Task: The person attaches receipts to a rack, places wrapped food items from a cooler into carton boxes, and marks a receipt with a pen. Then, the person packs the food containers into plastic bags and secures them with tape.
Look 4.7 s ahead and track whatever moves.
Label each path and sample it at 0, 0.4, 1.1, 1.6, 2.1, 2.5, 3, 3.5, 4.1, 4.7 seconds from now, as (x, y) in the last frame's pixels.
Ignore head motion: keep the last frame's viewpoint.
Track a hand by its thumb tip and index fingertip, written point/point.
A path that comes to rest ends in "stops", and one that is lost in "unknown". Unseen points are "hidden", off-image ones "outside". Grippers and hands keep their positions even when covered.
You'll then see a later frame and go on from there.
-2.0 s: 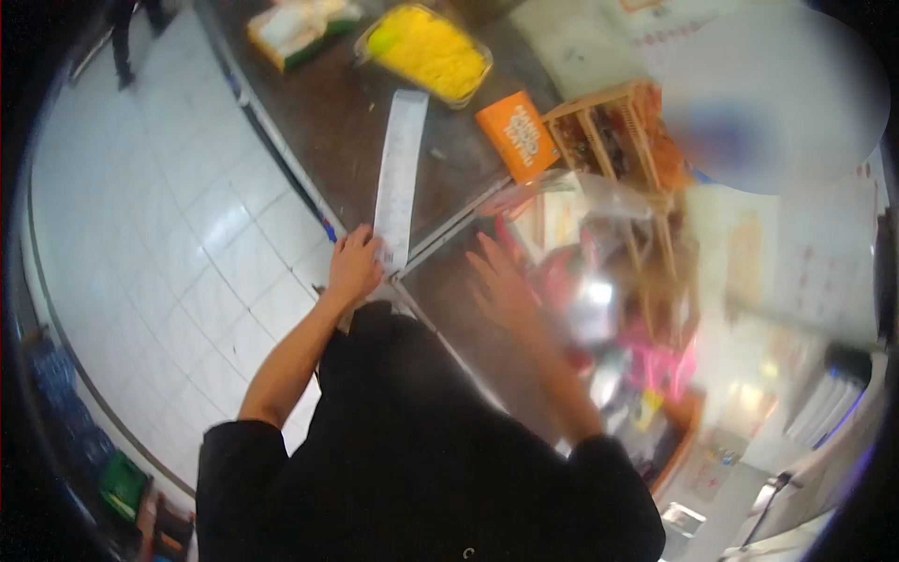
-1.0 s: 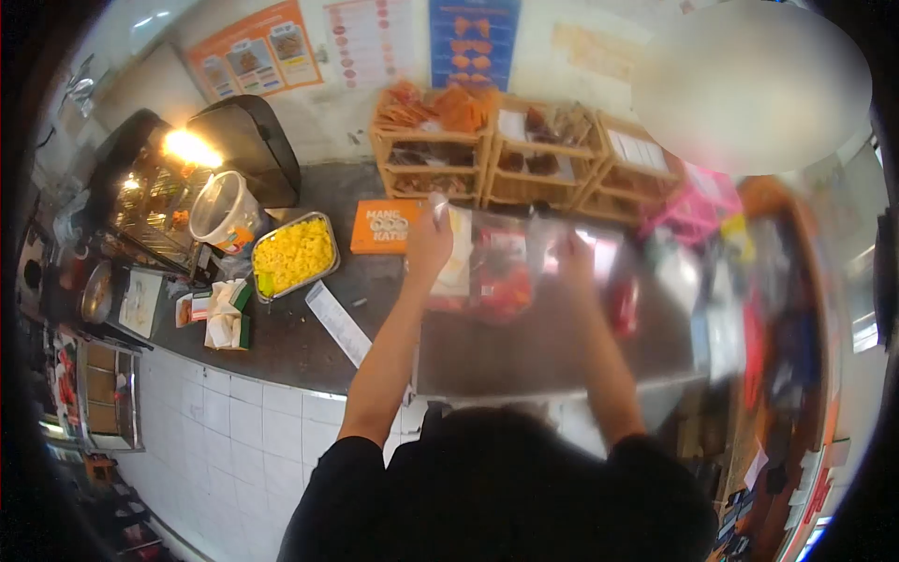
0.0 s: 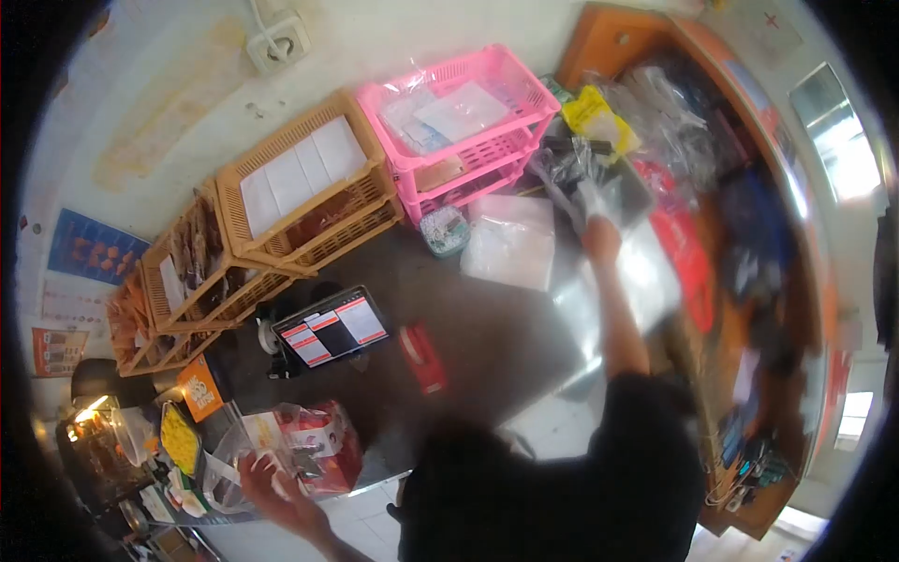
clear disposable plastic glove: hidden (522, 295) (436, 399) (405, 420) (383, 457) (383, 460) (414, 467) (440, 482) (445, 481) (479, 425)
clear disposable plastic glove: hidden hidden hidden hidden hidden hidden hidden hidden (514, 307) (484, 375)
left hand: (281, 473)/(250, 458) (467, 406)/(451, 380) (416, 413)/(423, 416) (393, 444)/(401, 442) (378, 466)/(383, 462) (370, 475)/(372, 466) (392, 473)/(394, 467) (408, 460)/(410, 478) (427, 446)/(419, 454) (471, 384)/(465, 375)
right hand: (586, 227)/(588, 227) (515, 297)/(525, 294) (468, 383)/(473, 388) (433, 419)/(430, 413) (402, 443)/(401, 436) (394, 462)/(394, 460) (430, 400)/(430, 393) (524, 289)/(522, 285) (530, 286)/(527, 284) (505, 358)/(509, 354)

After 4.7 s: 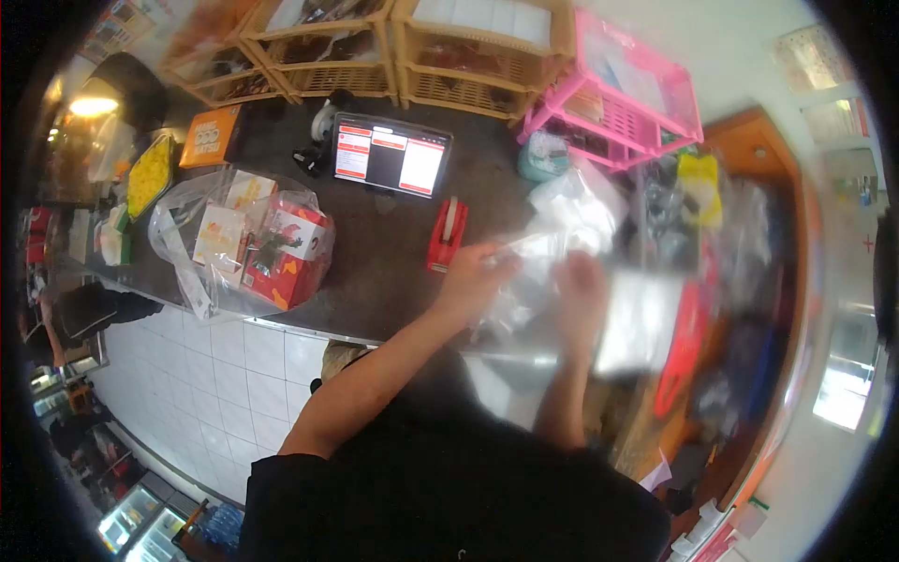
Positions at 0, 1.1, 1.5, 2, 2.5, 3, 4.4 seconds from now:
clear plastic bag of food boxes: (260, 239) (260, 239) (260, 239) (238, 245) (238, 253) (258, 243) (285, 236)
clear disposable plastic glove: (494, 312) (483, 317) hidden hidden hidden hidden (493, 263)
clear disposable plastic glove: (534, 267) (540, 266) (380, 291) (151, 228) hidden hidden hidden
left hand: (522, 264)/(516, 255) (505, 261)/(495, 268) (333, 293)/(331, 269) (115, 241)/(128, 238) (110, 254)/(117, 251) (119, 242)/(121, 243) (248, 247)/(243, 227)
right hand: (563, 265)/(565, 266) (595, 270)/(593, 267) (378, 327)/(375, 286) (177, 240)/(184, 234) (102, 304)/(100, 292) (198, 308)/(197, 260) (190, 282)/(188, 265)

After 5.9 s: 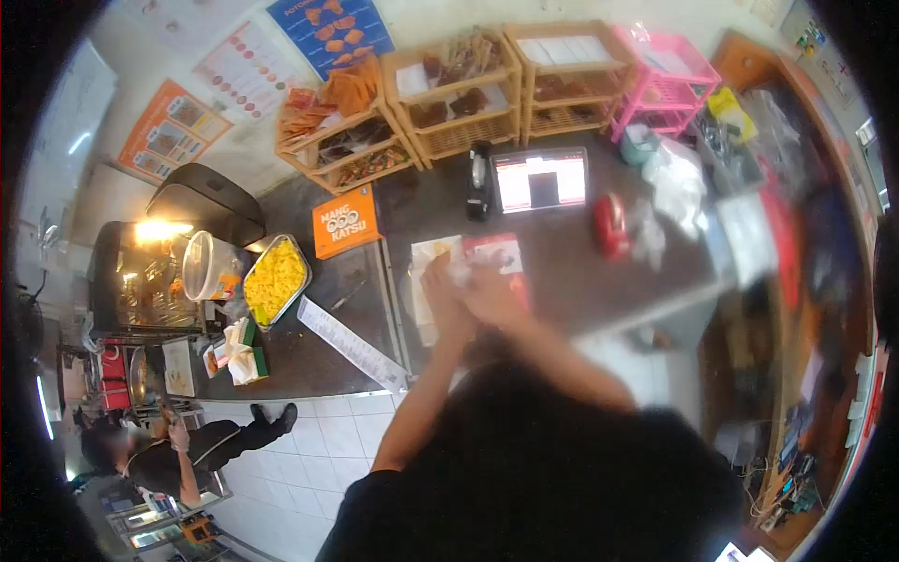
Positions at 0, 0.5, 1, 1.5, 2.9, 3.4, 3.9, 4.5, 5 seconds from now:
clear plastic bag of food boxes: (471, 288) (502, 285) (555, 265) (527, 335) (488, 284) (477, 289) stops
left hand: (477, 283)/(449, 257) (489, 273)/(480, 258) (458, 265)/(444, 249) (478, 347)/(484, 316) (492, 314)/(489, 290) (473, 292)/(469, 279) (476, 293)/(474, 282) (480, 292)/(477, 290) (478, 292)/(475, 291)
right hand: (456, 287)/(462, 273) (606, 342)/(603, 305) (608, 332)/(569, 306) (653, 157)/(651, 157) (489, 271)/(486, 272) (490, 302)/(482, 290) (488, 293)/(485, 292) stops

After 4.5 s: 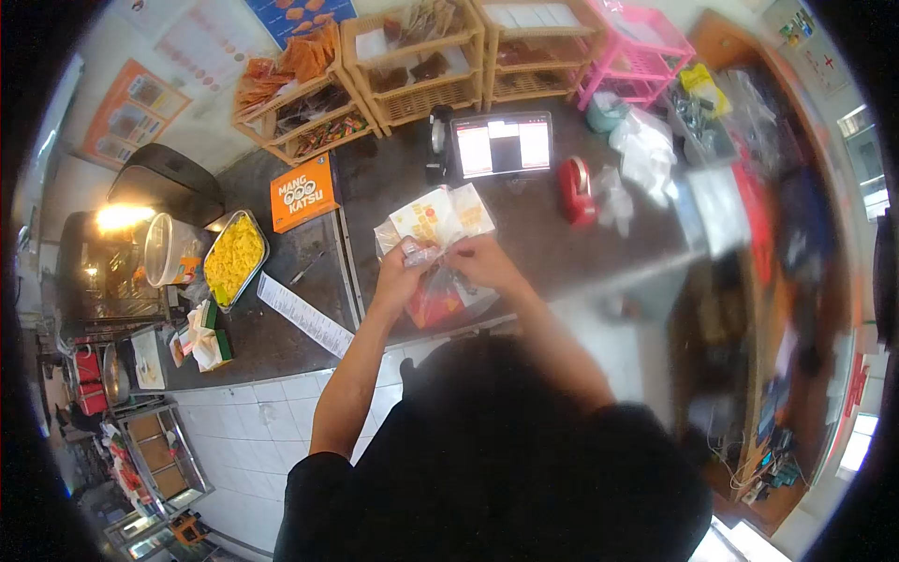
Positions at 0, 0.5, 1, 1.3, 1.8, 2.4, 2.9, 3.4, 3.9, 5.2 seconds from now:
long white paper receipt: (305, 316) (305, 316) (305, 316) (305, 316) (305, 316) (305, 316) (305, 316) (305, 316) (305, 316) (502, 183)
left hand: (436, 254)/(434, 252) (435, 255)/(432, 254) (435, 256)/(435, 250) (433, 257)/(433, 251) (434, 257)/(431, 254) (433, 256)/(433, 245) (437, 255)/(435, 247) (434, 258)/(431, 254) (421, 260)/(418, 249) (454, 235)/(423, 224)
right hand: (447, 258)/(447, 259) (449, 254)/(448, 257) (451, 249)/(450, 258) (446, 255)/(451, 263) (448, 254)/(447, 260) (447, 260)/(448, 263) (444, 256)/(447, 261) (448, 250)/(452, 252) (440, 259)/(445, 259) (513, 190)/(508, 196)

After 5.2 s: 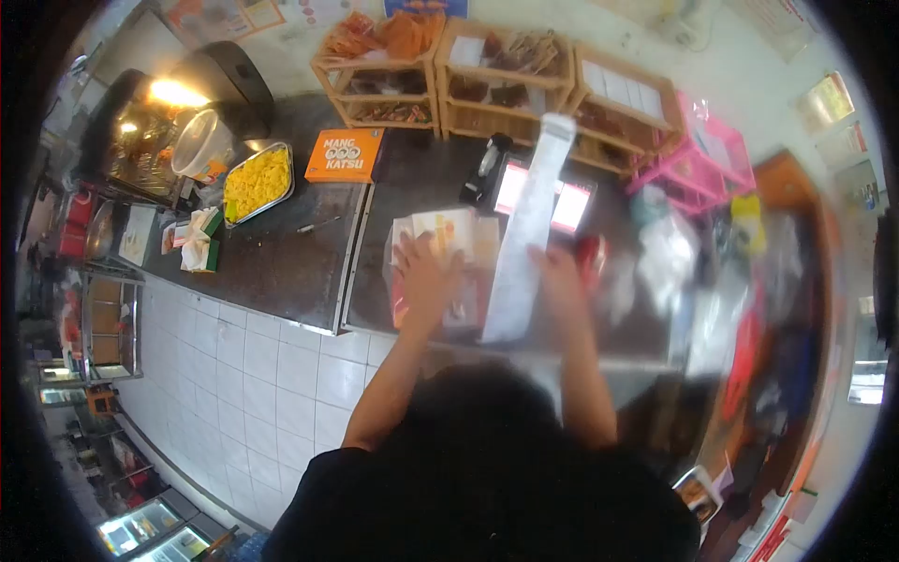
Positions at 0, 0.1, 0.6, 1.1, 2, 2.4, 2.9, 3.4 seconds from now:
long white paper receipt: (525, 232) (519, 222) (473, 286) (470, 327) (479, 305) (479, 305) (472, 302) (466, 297)
clear plastic bag of food boxes: (444, 267) (443, 265) (427, 285) (429, 275) stops
left hand: (461, 262)/(439, 240) (453, 260)/(435, 249) (448, 258)/(444, 249) (500, 288)/(490, 250) (501, 303)/(486, 261) (498, 314)/(485, 273) (477, 358)/(492, 327) (585, 303)/(589, 307)
right hand: (531, 246)/(524, 249) (529, 239)/(523, 237) (506, 305)/(500, 298) (577, 282)/(580, 276) (581, 295)/(582, 299) (466, 230)/(463, 229) (520, 210)/(530, 202) (603, 314)/(602, 306)

